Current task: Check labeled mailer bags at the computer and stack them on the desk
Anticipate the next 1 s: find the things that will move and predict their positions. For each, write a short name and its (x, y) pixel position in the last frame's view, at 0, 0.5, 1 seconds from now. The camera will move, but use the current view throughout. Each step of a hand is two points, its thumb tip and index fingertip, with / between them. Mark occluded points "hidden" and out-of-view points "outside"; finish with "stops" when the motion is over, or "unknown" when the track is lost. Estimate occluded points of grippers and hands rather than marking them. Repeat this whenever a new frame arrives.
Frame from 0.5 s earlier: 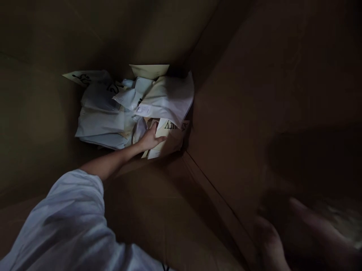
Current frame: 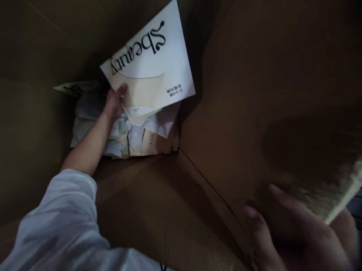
white Sbeauty printed packets: (152, 68) (153, 101) (156, 97)
left hand: (124, 84)/(126, 81) (150, 108)/(140, 94) (158, 145)/(165, 136)

